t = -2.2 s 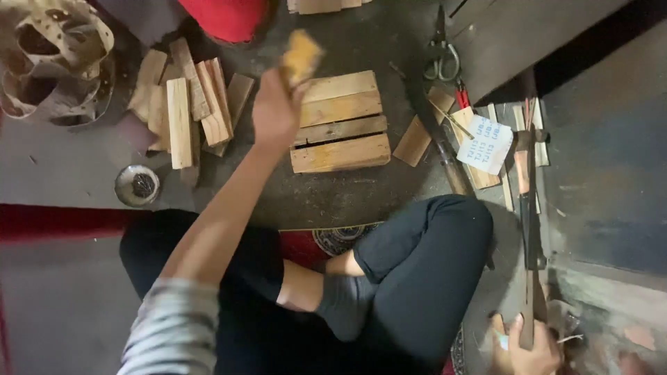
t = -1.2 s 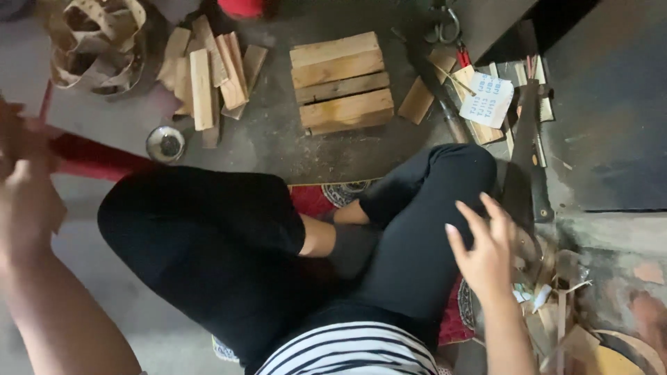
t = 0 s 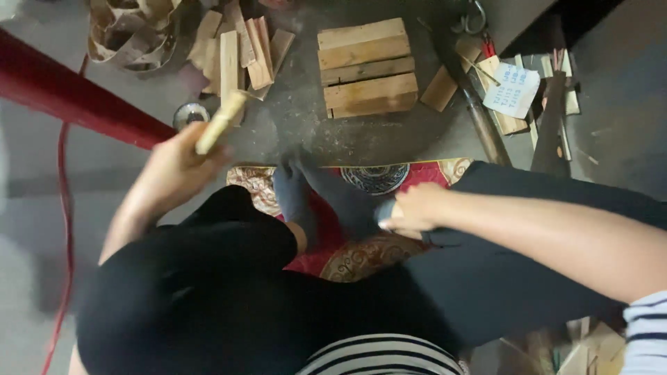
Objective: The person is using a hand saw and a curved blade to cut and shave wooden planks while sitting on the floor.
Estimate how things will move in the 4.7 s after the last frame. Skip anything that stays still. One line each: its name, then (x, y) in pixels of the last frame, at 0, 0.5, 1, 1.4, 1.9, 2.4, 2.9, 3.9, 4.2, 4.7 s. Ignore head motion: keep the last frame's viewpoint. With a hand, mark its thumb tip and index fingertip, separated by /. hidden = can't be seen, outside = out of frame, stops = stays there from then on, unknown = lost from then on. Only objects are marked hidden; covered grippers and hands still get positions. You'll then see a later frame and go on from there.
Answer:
yellow-stained wooden plank with holes: (217, 125) (283, 115) (267, 100) (310, 80) (299, 112) (299, 75) (294, 67) (334, 102) stops
small slatted wooden crate: (367, 69) (367, 69) (367, 69) (363, 85) (372, 96) (363, 78) (357, 81) stops
curved blade with long wooden handle: (471, 102) (471, 102) (471, 102) (471, 102) (471, 102) (471, 102) (471, 102) (463, 117) (465, 102) (513, 66)
thin wooden stick: (478, 69) (478, 69) (478, 69) (478, 69) (478, 69) (478, 69) (478, 69) (450, 78) (439, 69) (439, 69)
left hand: (223, 162)/(219, 136) (273, 130)/(269, 119) (261, 108)/(265, 104) (318, 85)/(315, 98) (315, 122)/(302, 108) (315, 55)/(309, 80) (307, 63)/(298, 61) (350, 109)/(351, 71) (353, 108)/(350, 72) (352, 109)/(347, 76)
right hand: (380, 226)/(407, 205) (367, 245)/(384, 226) (423, 93)/(439, 75) (410, 61)/(417, 85) (426, 130)/(434, 113) (415, 38)/(427, 67) (457, 97)/(473, 111) (463, 142)/(477, 136) (465, 130)/(481, 126) (536, 110)/(547, 96)

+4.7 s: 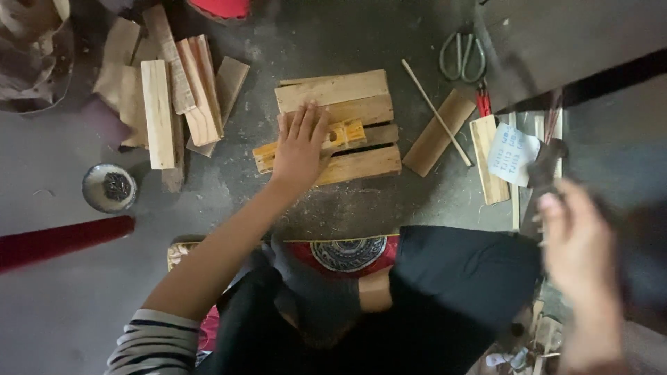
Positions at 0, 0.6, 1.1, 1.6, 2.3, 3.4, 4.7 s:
yellow-stained wooden plank with holes: (310, 146) (297, 119) (302, 107) (309, 110) (314, 107) stops
curved blade with long wooden handle: (547, 182) (397, 222) (368, 194) (369, 188) (364, 181) (365, 179) (453, 129)
left hand: (330, 150)/(323, 111) (318, 115)/(318, 98) (330, 96)/(329, 82) (330, 98)/(329, 84) (330, 100)/(331, 84) (333, 98)/(330, 88) (330, 98)/(331, 89)
right hand: (550, 204)/(560, 181) (394, 237)/(402, 234) (374, 211)/(382, 206) (372, 203)/(377, 209) (361, 193)/(370, 194) (361, 188)/(371, 187) (449, 140)/(464, 126)

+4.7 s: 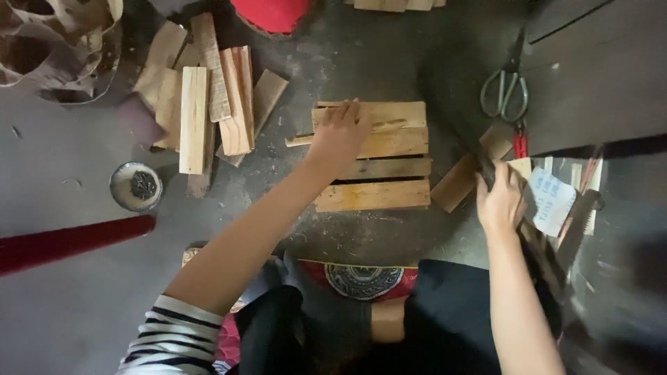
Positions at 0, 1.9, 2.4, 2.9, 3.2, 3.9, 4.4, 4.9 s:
yellow-stained wooden plank with holes: (346, 132) (331, 147) (345, 129) (340, 128) (337, 129) (250, 163) (164, 265) (45, 275)
curved blade with long wooden handle: (486, 169) (492, 187) (492, 187) (492, 187) (488, 182) (492, 178) (506, 184) (506, 184)
left hand: (363, 122)/(364, 113) (358, 143)/(352, 135) (364, 123)/(364, 116) (357, 133)/(358, 108) (357, 134)/(357, 114) (259, 179)/(250, 165) (180, 284)/(176, 240) (44, 320)/(24, 285)

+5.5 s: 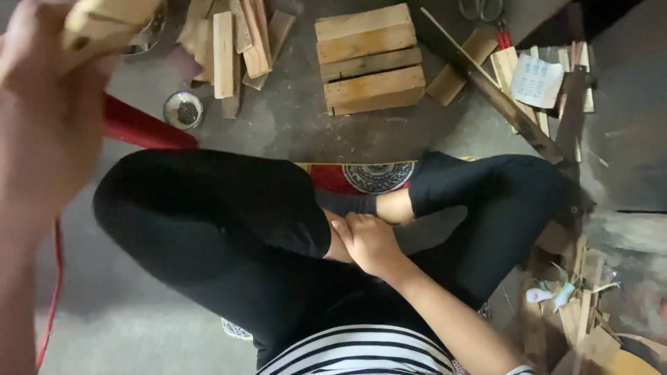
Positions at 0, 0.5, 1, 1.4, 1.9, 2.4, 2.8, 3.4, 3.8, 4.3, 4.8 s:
yellow-stained wooden plank with holes: (99, 29) (299, 124) (305, 109) (305, 107) (327, 120) (320, 112) (318, 107) (330, 69) (331, 64) (332, 49) (332, 47)
small slatted wooden crate: (370, 59) (370, 59) (355, 61) (354, 74) stops
curved blade with long wooden handle: (492, 92) (492, 92) (492, 92) (492, 92) (492, 92) (492, 92) (492, 92) (481, 97) (475, 73) (425, 80) (385, 102)
left hand: (96, 56)/(85, 16) (311, 133)/(309, 113) (316, 100)/(306, 92) (316, 101)/(308, 93) (339, 103)/(329, 105) (315, 90)/(312, 94) (336, 111)/(337, 80) (353, 74)/(347, 69) (355, 68)/(350, 42) (350, 58)/(352, 32) (354, 54)/(345, 32)
right hand: (337, 224)/(346, 228) (356, 216)/(363, 219) (391, 95)/(411, 92) (390, 105)/(411, 96) (370, 103)/(380, 82) (435, 111)/(448, 102) (493, 112)/(498, 107) (473, 121)/(485, 109) (475, 104)/(495, 97) (411, 134)/(419, 152) (376, 150)/(377, 158)

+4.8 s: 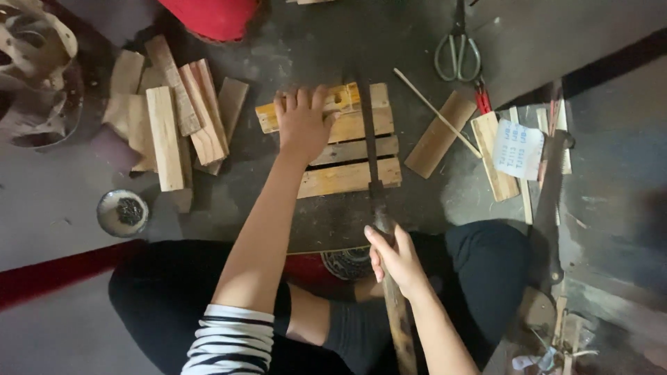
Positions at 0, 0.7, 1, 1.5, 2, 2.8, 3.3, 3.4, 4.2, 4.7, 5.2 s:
curved blade with long wooden handle: (378, 198) (367, 197) (377, 200) (393, 220) (393, 222) (378, 213) (373, 197) (369, 197) (371, 193) stops
left hand: (334, 115)/(322, 89) (330, 110)/(317, 91) (331, 113)/(318, 93) (329, 107)/(324, 88) (327, 107)/(326, 91) (324, 108)/(325, 98) (323, 103)/(328, 99) (325, 104)/(330, 99) stops
right hand: (368, 232)/(369, 237) (363, 222)/(365, 244) (369, 229)/(368, 238) (379, 238)/(381, 244) (374, 254)/(377, 251) (378, 233)/(372, 241) (375, 218)/(370, 229) (374, 219)/(369, 232) (374, 216)/(370, 225) stops

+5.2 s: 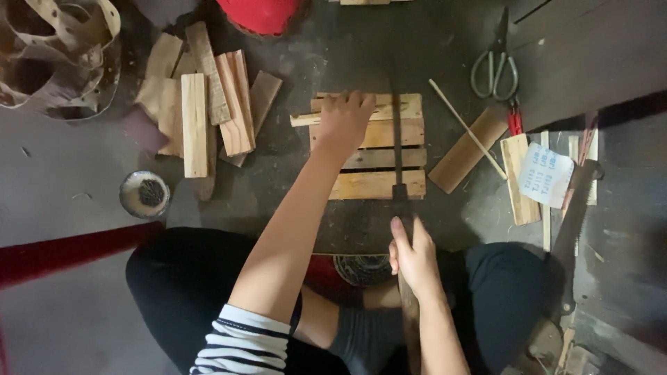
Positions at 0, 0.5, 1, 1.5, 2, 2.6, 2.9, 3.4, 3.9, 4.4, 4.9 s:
yellow-stained wooden plank with holes: (348, 114) (347, 116) (346, 117) (348, 114) (347, 123) (371, 133) stops
curved blade with long wooden handle: (400, 196) (402, 198) (401, 195) (439, 216) (523, 181) (497, 192) (510, 209) (508, 201) stops
left hand: (359, 108)/(366, 101) (361, 107)/(365, 106) (360, 108)/(365, 104) (357, 109)/(363, 101) (355, 138)/(356, 119) (312, 247)/(302, 207) (205, 254)/(179, 239) (229, 242)/(206, 227) (355, 316)/(348, 283) (364, 328)/(366, 293) (364, 328)/(361, 292)
right hand: (396, 221)/(389, 231) (400, 219)/(390, 232) (398, 219)/(391, 233) (431, 228)/(420, 236) (510, 201)/(530, 192) (478, 197)/(493, 185) (497, 204)/(510, 202) (538, 339)/(551, 322) (526, 333)/(527, 321) (533, 340)/(539, 335) (532, 343)/(547, 337)

